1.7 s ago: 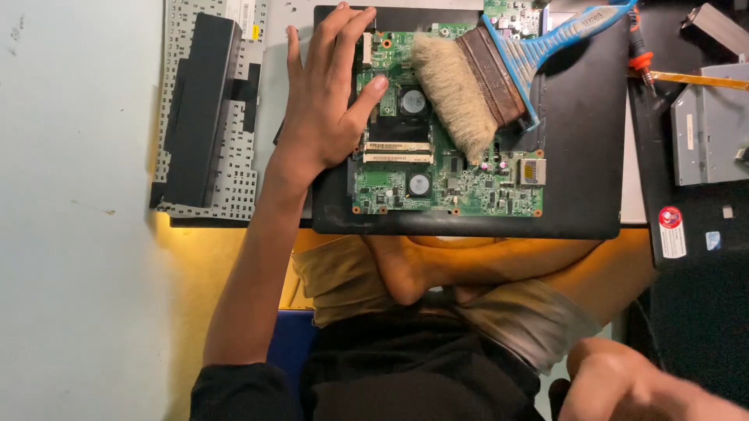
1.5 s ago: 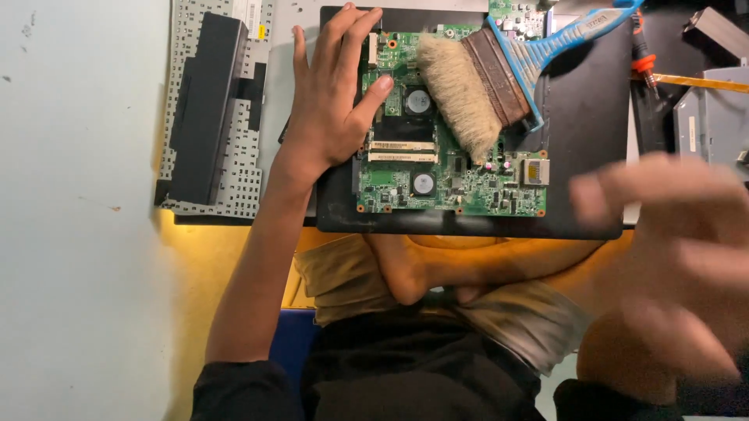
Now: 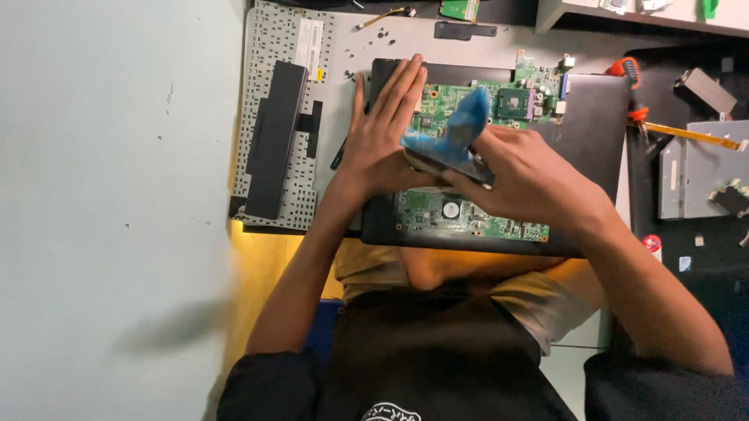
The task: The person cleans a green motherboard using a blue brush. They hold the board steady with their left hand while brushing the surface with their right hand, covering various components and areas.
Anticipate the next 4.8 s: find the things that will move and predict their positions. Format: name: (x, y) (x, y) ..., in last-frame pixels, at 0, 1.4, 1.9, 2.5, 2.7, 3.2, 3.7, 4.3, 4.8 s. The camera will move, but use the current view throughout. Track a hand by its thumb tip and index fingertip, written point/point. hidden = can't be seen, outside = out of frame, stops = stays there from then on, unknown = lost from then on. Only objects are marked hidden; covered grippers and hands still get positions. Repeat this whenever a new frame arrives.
blue-handled paint brush: (451, 146) (578, 56) (608, 58) (570, 47) (569, 113) (541, 75) (591, 104) (489, 58) (442, 97)
right hand: (451, 172)/(462, 150) (554, 79)/(583, 60) (588, 80)/(620, 66) (556, 71)/(580, 65) (537, 135)/(554, 122) (519, 98)/(545, 65) (568, 118)/(598, 91) (477, 80)/(497, 73) (436, 129)/(448, 92)

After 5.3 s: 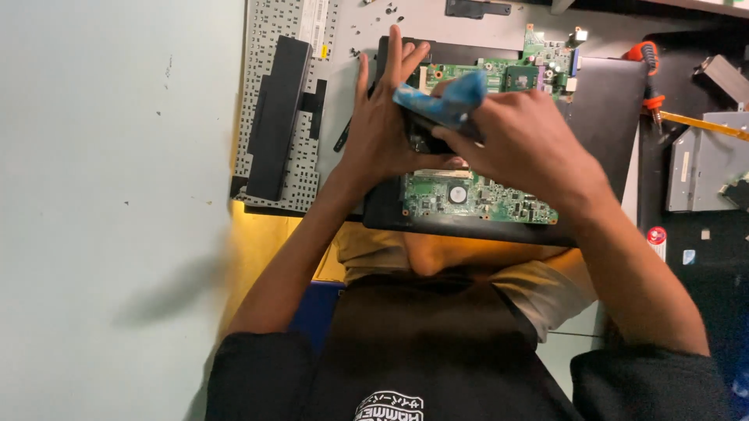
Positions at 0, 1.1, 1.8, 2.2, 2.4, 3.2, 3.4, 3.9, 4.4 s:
blue-handled paint brush: (435, 108) (528, 92) (485, 161) (540, 107) (461, 173) (594, 54) (484, 161) (451, 117) (445, 147)
left hand: (467, 164)/(407, 42) (461, 167)/(414, 43) (456, 158)/(422, 45) (460, 161)/(424, 44) (452, 156)/(427, 51) (462, 158)/(438, 57) (459, 154)/(434, 58) (406, 120)/(434, 60) (411, 96)/(435, 57)
right hand: (444, 129)/(451, 101) (510, 127)/(537, 112) (495, 177)/(504, 147) (550, 132)/(565, 108) (486, 191)/(485, 164) (560, 88)/(593, 96) (502, 186)/(506, 159) (440, 137)/(454, 122) (441, 169)/(454, 150)

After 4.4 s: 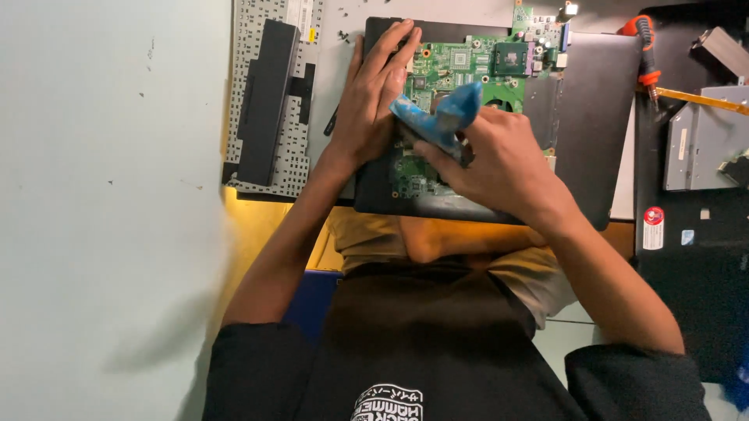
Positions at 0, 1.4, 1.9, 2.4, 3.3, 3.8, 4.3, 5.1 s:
blue-handled paint brush: (433, 124) (476, 190) (487, 184) (369, 232) (602, 43) (423, 99) (436, 55) (419, 128)
left hand: (397, 72)/(422, 32) (409, 74)/(421, 40) (410, 74)/(424, 40) (413, 73)/(425, 38) (418, 79)/(425, 38) (425, 174)/(400, 44) (429, 173)/(404, 43) (389, 126)/(409, 45)
right hand: (429, 146)/(442, 127) (509, 193)/(506, 176) (492, 206)/(494, 173) (395, 229)/(392, 215) (572, 63)/(610, 86) (459, 115)/(430, 86) (442, 83)/(466, 76) (425, 144)/(437, 128)

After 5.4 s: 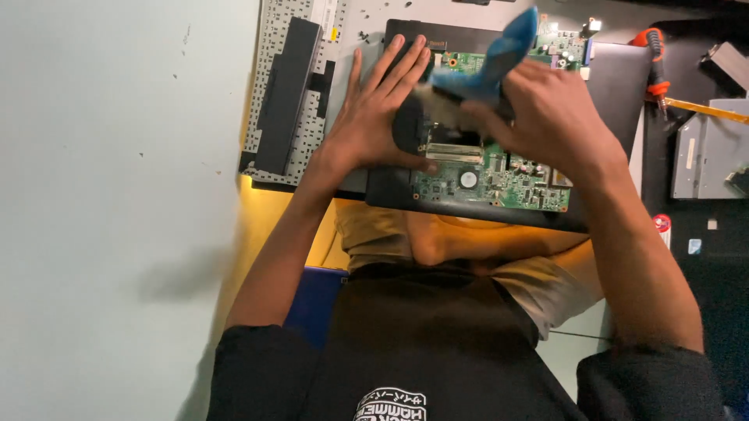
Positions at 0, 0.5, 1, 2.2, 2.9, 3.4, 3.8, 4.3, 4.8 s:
blue-handled paint brush: (470, 89) (489, 122) (571, 102) (627, 11) (557, 9) (460, 58) (438, 90) (454, 132) (454, 217)
left hand: (439, 174)/(430, 53) (437, 174)/(432, 57) (440, 173)/(432, 52) (440, 173)/(431, 51) (438, 173)/(430, 53) (439, 176)/(424, 61) (443, 174)/(407, 41) (448, 171)/(414, 43) (441, 171)/(435, 60)
right hand: (469, 108)/(490, 90) (482, 145)/(520, 144) (563, 109)/(596, 115) (611, 24)/(639, 46) (536, 25)/(573, 40) (446, 66)/(464, 69) (429, 109)/(468, 126) (446, 152)/(478, 154) (453, 229)/(462, 225)

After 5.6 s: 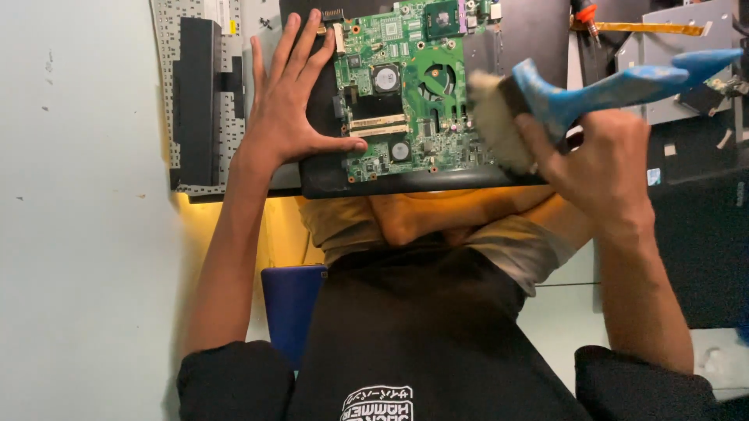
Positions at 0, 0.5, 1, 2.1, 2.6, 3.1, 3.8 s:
blue-handled paint brush: (543, 103) (494, 2) outside (448, 53) (430, 65) (432, 88) (499, 39)
left hand: (370, 150)/(338, 35) (368, 150)/(337, 33) (367, 152)/(333, 32) (369, 150)/(334, 30) (384, 151)/(331, 28) (390, 147)/(334, 35) (388, 144)/(332, 30)
right hand: (521, 127)/(552, 138) (480, 29)/(517, 47) outside (437, 68)/outside (421, 78)/(413, 21) (439, 97)/(411, 61) (482, 49)/(465, 9)

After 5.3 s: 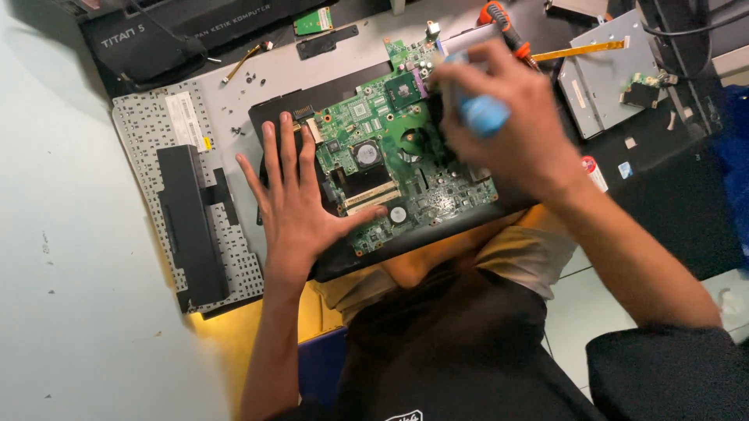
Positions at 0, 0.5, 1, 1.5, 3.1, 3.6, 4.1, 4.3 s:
blue-handled paint brush: (470, 103) (443, 135) (378, 180) (402, 180) (467, 40) (460, 59) (375, 91) (340, 104)
left hand: (390, 213)/(308, 123) (389, 213)/(309, 125) (361, 207)/(310, 128) (386, 213)/(311, 126) (388, 210)/(311, 122) stops
right hand: (445, 124)/(426, 88) (435, 139)/(418, 112) (393, 179)/(369, 149) (413, 168)/(392, 149) (446, 44)/(426, 25) (440, 65)/(417, 26) unknown

